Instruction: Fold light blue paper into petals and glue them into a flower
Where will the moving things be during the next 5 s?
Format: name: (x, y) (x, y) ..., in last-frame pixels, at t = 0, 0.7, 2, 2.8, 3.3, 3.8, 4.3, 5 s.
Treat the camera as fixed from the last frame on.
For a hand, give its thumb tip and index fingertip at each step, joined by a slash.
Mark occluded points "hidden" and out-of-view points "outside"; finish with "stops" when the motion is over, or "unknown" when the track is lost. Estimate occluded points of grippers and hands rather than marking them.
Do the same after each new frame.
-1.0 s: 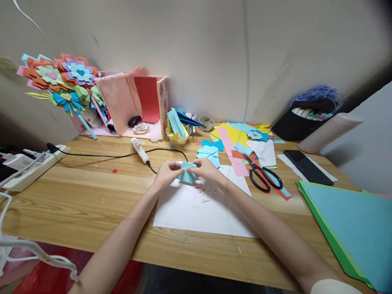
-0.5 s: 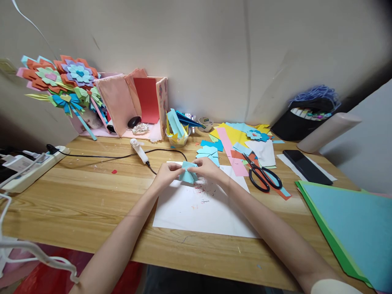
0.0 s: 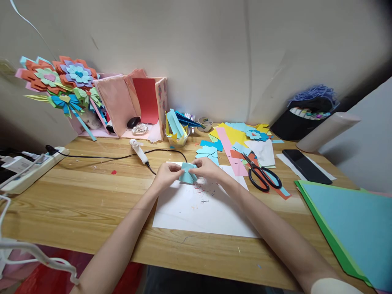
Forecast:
light blue folded paper petal: (188, 173) (187, 174) (237, 180) (232, 178) (232, 180) (230, 181) (231, 183) (231, 176)
left hand: (185, 171)/(185, 171) (184, 172)/(184, 173) (237, 177)/(231, 179) (232, 178)/(227, 176) (234, 178)/(227, 179) (229, 179)/(226, 178) (231, 180)/(224, 184) (219, 162)/(218, 172)
right hand: (191, 172)/(191, 173) (190, 172)/(191, 172) (296, 160)/(311, 152) (233, 175)/(236, 178) (231, 176)/(235, 179) (231, 175)/(235, 180) (230, 177)/(237, 182) (242, 177)/(237, 174)

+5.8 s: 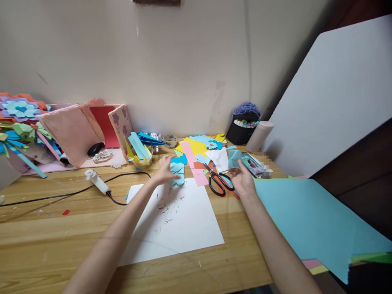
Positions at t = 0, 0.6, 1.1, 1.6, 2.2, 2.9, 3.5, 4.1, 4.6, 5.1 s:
light blue folded paper petal: (234, 158) (230, 159) (204, 172) (182, 178) (178, 186) (180, 186) (180, 187) (177, 190) stops
light blue folded paper petal: (177, 168) (177, 168) (177, 169) (163, 175) (163, 184) (165, 184) (165, 186) (164, 189) (164, 193) (164, 193)
light blue folded paper petal: (174, 176) (174, 176) (174, 176) (159, 193) (159, 207) stops
light blue folded paper petal: (179, 180) (179, 180) (179, 180) (170, 199) (162, 218) stops
left hand: (183, 177)/(177, 159) (128, 212)/(118, 219) (181, 173)/(171, 167) (164, 177)/(164, 180) (163, 186)/(165, 188) (165, 188)/(167, 191) (166, 192)/(164, 181) (164, 189)/(163, 187) (166, 194)/(166, 194) (166, 194)/(165, 194)
right hand: (238, 160)/(238, 160) (233, 162)/(233, 162) (210, 171)/(209, 170) (188, 176)/(188, 178) (181, 183)/(182, 185) (184, 182)/(185, 185) (183, 183)/(184, 184) (180, 186)/(179, 186) (179, 188)/(179, 188) (178, 189)/(179, 190)

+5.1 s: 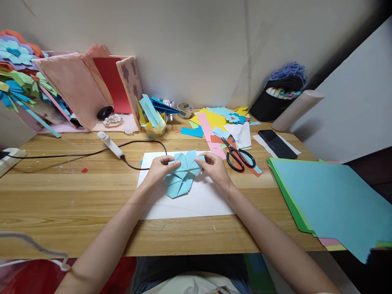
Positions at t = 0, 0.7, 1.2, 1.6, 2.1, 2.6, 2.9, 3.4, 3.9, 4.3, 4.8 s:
light blue folded paper petal: (193, 163) (197, 168) (208, 159) (207, 160) (206, 160) (206, 160) (205, 161) (203, 162) stops
light blue folded paper petal: (180, 162) (182, 166) (195, 156) (193, 156) (193, 156) (194, 154) (193, 152) (192, 154) stops
light blue folded paper petal: (173, 181) (173, 181) (174, 181) (172, 166) (179, 166) (182, 165) (182, 164) (181, 165) stops
light blue folded paper petal: (183, 187) (183, 187) (184, 182) (184, 172) (184, 177) (187, 174) stops
left hand: (182, 163)/(179, 163) (188, 165)/(185, 164) (177, 189)/(169, 178) (178, 168)/(177, 164) (185, 172)/(188, 170) (188, 169)/(190, 165) (188, 166)/(188, 163) (188, 166)/(188, 163) (185, 163)/(185, 164) stops
right hand: (196, 158)/(196, 160) (192, 166)/(189, 163) (203, 155)/(204, 154) (202, 157)/(202, 155) (201, 157)/(201, 155) (202, 156)/(201, 154) (201, 157)/(201, 154) (200, 159)/(199, 156) stops

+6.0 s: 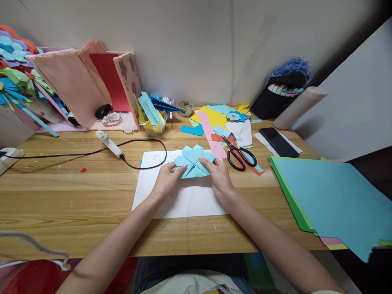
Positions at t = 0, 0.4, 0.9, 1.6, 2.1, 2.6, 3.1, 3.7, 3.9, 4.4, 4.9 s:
light blue folded paper petal: (205, 163) (204, 164) (203, 165) (202, 164) (196, 172) (195, 173) (168, 145) (166, 144) (171, 145) (177, 148) (181, 150)
light blue folded paper petal: (193, 154) (192, 155) (191, 155) (190, 155) (182, 163) (180, 168) (154, 152) (152, 153) (156, 155) (162, 156) (166, 158)
light blue folded paper petal: (182, 165) (181, 165) (180, 165) (180, 166) (177, 182) (178, 190) (166, 164) (167, 164) (171, 167) (173, 169) (177, 173)
light blue folded paper petal: (192, 172) (192, 173) (191, 173) (191, 173) (188, 182) (190, 186) (186, 171) (198, 159) (190, 172) (188, 172) (193, 171)
left hand: (190, 165)/(190, 166) (191, 167)/(191, 167) (192, 168)/(190, 168) (188, 168)/(188, 171) (187, 168)/(185, 170) (189, 177)/(186, 177) (165, 151)/(162, 152) (164, 152)/(161, 151) (169, 154)/(166, 154) (175, 157)/(171, 160) (179, 160)/(175, 163)
right hand: (200, 158)/(200, 156) (199, 158)/(199, 156) (198, 159)/(198, 156) (198, 159)/(197, 156) (191, 166)/(190, 164) (187, 172)/(186, 171) (186, 171)/(190, 158) (193, 159)/(196, 156) (189, 164)/(188, 161) (190, 169)/(188, 160) (193, 164)/(199, 160)

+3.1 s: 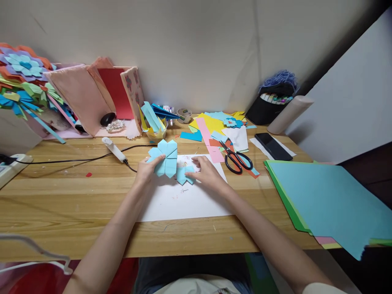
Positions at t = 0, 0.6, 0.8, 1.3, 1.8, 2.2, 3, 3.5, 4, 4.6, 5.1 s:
light blue folded paper petal: (169, 149) (167, 148) (172, 150) (178, 152) (182, 154) (182, 156) stops
light blue folded paper petal: (156, 156) (155, 157) (158, 159) (164, 160) (168, 162) (169, 163) (171, 165) (172, 166) (171, 167) (172, 169) (173, 171)
light blue folded paper petal: (167, 167) (168, 168) (173, 170) (175, 172) (178, 176) (179, 178) (180, 179) (182, 181) (183, 180) stops
light blue folded paper petal: (186, 174) (197, 162) (190, 174) (188, 175) (193, 174) (195, 174) (195, 176) (195, 177) (195, 174) stops
left hand: (167, 156)/(164, 156) (166, 156)/(163, 155) (171, 158)/(168, 158) (176, 160)/(172, 164) (180, 163)/(176, 167) (180, 164)/(177, 164) (182, 166)/(179, 163) (183, 165)/(179, 169) stops
right hand: (187, 174)/(190, 162) (193, 162)/(195, 160) (189, 167)/(188, 164) (190, 171)/(188, 164) (193, 167)/(198, 163) (194, 165)/(200, 163) (194, 166)/(198, 164) (195, 166)/(198, 164) (196, 161)/(199, 159) (197, 158)/(199, 158) (199, 157)/(199, 156)

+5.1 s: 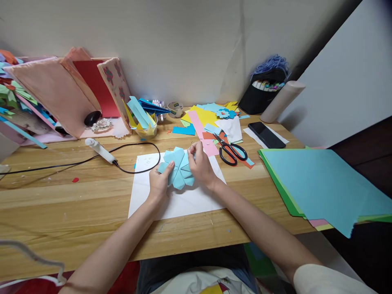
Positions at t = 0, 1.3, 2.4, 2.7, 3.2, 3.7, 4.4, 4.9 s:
light blue folded paper petal: (165, 169) (170, 172) (158, 161) (155, 159) (159, 157) (159, 161) (164, 168) (168, 169)
light blue folded paper petal: (179, 179) (180, 187) (165, 178) (164, 176) (168, 174) (170, 177) (179, 181) (184, 182)
light blue folded paper petal: (187, 167) (192, 178) (179, 173) (178, 171) (182, 167) (184, 169) (188, 164) (191, 165)
left hand: (176, 162)/(174, 164) (178, 164)/(176, 169) (169, 160)/(169, 158) (168, 158)/(165, 157) (162, 153)/(167, 156) (165, 155)/(165, 152) (172, 159)/(172, 160) (175, 160)/(174, 162)
right hand: (191, 152)/(191, 152) (189, 156)/(189, 155) (181, 175)/(182, 168) (182, 171)/(186, 163) (180, 162)/(180, 166) (182, 162)/(181, 166) (186, 157)/(186, 154) (188, 155)/(187, 155)

